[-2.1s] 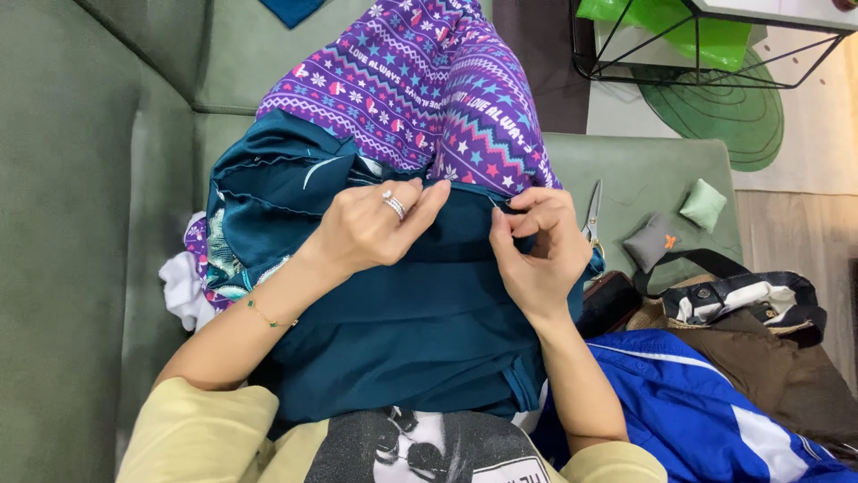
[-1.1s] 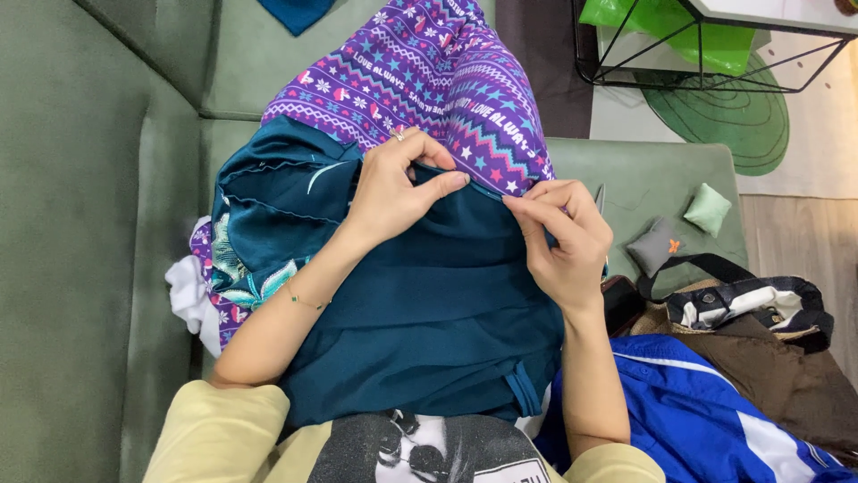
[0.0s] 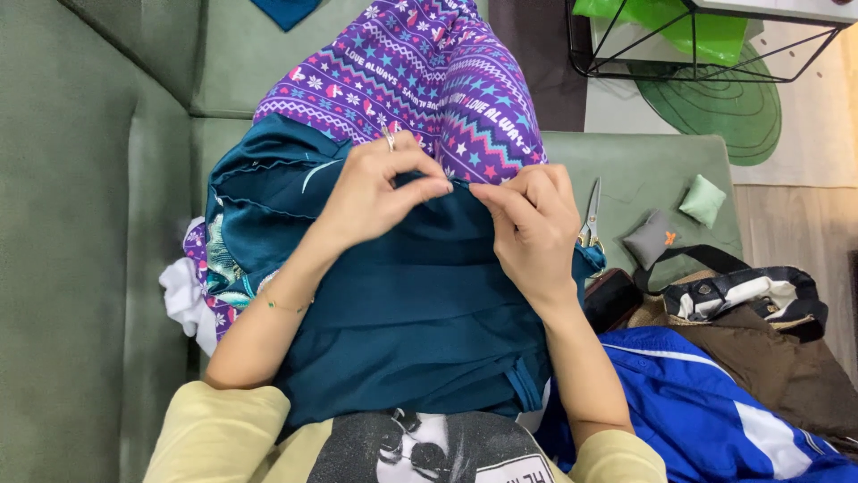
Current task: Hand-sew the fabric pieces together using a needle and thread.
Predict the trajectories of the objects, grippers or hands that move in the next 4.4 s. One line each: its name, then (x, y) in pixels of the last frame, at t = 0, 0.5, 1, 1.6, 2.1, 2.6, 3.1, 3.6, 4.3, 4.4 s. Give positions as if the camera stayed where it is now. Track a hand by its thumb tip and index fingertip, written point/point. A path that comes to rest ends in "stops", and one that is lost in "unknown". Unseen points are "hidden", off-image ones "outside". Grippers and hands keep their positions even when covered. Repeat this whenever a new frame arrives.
teal satin garment: (391, 288) (397, 298) (404, 303) (400, 296) (395, 287) stops
left hand: (449, 183)/(444, 185) (461, 217)/(466, 214) (469, 242)/(476, 240) (437, 207)/(472, 195) (444, 169)/(462, 176) (448, 173)/(471, 170) (455, 178)/(488, 165) (460, 186)/(476, 168) (462, 176)/(482, 168) (466, 176)/(483, 170)
right hand: (490, 178)/(475, 186) (507, 205)/(507, 207) (508, 241)/(526, 254) (521, 221)/(539, 230) (536, 202)/(553, 217) (535, 199)/(550, 216) (535, 195)/(549, 209) stops

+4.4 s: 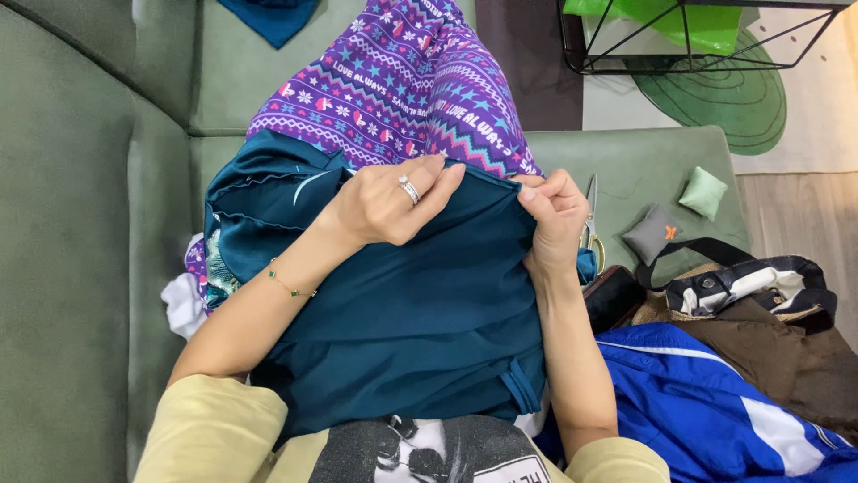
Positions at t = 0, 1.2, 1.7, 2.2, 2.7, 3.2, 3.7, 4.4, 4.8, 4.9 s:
left hand: (448, 176)/(464, 169) (479, 179)/(475, 176) (472, 209)/(469, 210) (468, 214)/(472, 223) (437, 214)/(461, 199) (431, 213)/(454, 221) (436, 207)/(457, 211) (448, 168)/(468, 173) (452, 156)/(473, 160) (450, 160)/(476, 163)
right hand: (520, 187)/(538, 203) (525, 196)/(543, 210) (517, 211)/(534, 227) (514, 222)/(535, 233) (524, 220)/(542, 231) (523, 224)/(543, 233) (521, 221)/(544, 233) (524, 199)/(540, 217) (527, 196)/(538, 212) (531, 196)/(542, 211)

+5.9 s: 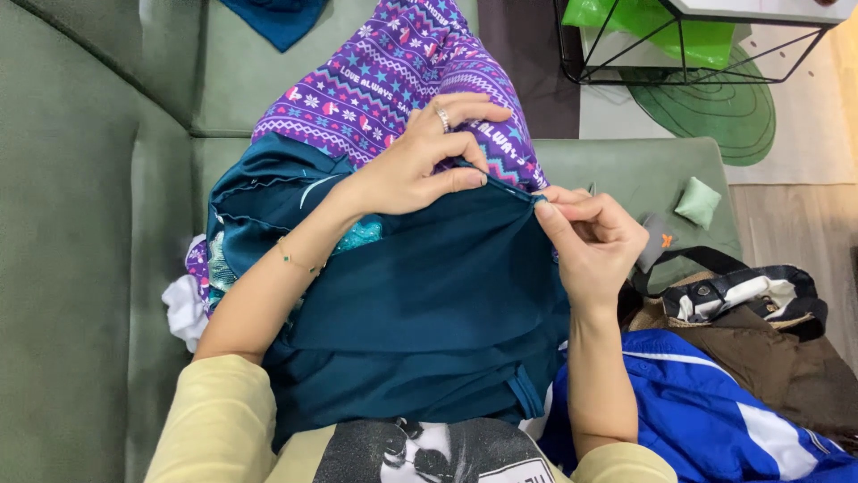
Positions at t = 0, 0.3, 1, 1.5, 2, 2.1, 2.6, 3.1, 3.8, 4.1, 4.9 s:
teal satin garment: (395, 288) (398, 299) (396, 308) (400, 310) (401, 312) (401, 312) (403, 309) (403, 312) (415, 313) (416, 315) (421, 319)
left hand: (484, 176)/(479, 183) (501, 215)/(495, 207) (480, 240)/(481, 240) (475, 246)/(491, 243) (460, 236)/(488, 244) (453, 236)/(482, 250) (461, 228)/(491, 239) (458, 234)/(476, 239) (473, 249)/(461, 245) (464, 245)/(452, 244) (468, 239)/(460, 244)
right hand: (542, 206)/(555, 217) (526, 209)/(541, 225) (525, 235)/(547, 250) (532, 239)/(549, 253) (531, 240)/(542, 249) (530, 241)/(540, 249) (533, 235)/(551, 247) (537, 238)/(553, 250) (516, 247)/(539, 268) (520, 244)/(536, 264) (510, 248)/(525, 266)

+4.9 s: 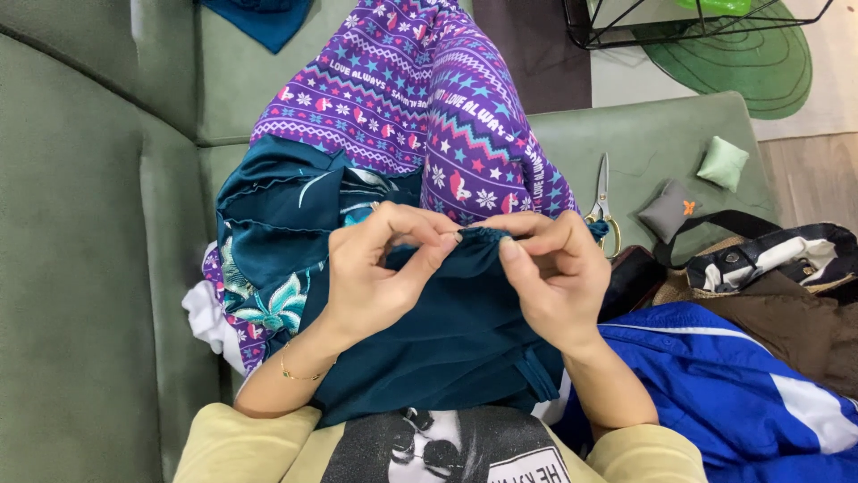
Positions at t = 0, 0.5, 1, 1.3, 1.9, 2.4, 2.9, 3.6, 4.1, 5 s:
teal satin garment: (409, 319) (406, 316) (410, 320) (414, 323) (395, 306) (427, 307) (444, 325) (409, 307) (360, 296) (368, 283)
thin sewing needle: (465, 231) (463, 240) (466, 244) (468, 243) (638, 305) hidden hidden hidden hidden hidden
left hand: (452, 233)/(443, 240) (452, 243)/(431, 235) (460, 242)/(424, 255) (460, 239)/(429, 266) (385, 202)/(389, 208) (426, 212)/(428, 219) (466, 287)/(437, 305) (271, 287)/(254, 309) (193, 358)/(188, 350) (348, 244)/(370, 226)
right hand: (498, 239)/(516, 257) (493, 236)/(511, 242) (456, 247)/(470, 228) (456, 233)/(474, 222) (619, 295)/(631, 299) (779, 207)/(779, 201) (687, 210)/(695, 211) (572, 240)/(590, 267) (416, 126)/(429, 156) (497, 383)/(501, 371)

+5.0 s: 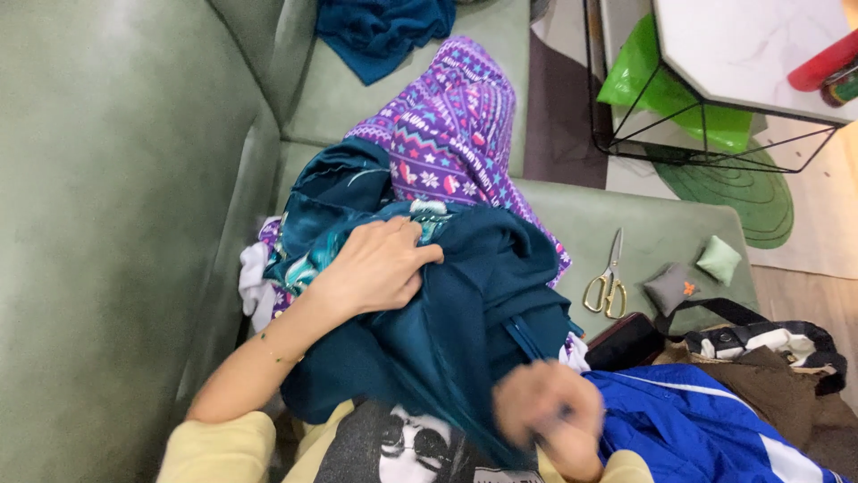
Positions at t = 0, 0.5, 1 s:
teal satin garment: (429, 302) (511, 208) (488, 137)
left hand: (414, 267)/(435, 256) (428, 112)/(442, 146) (308, 109)/(316, 101)
right hand: (536, 413)/(538, 405) (799, 220)/(780, 193) unknown

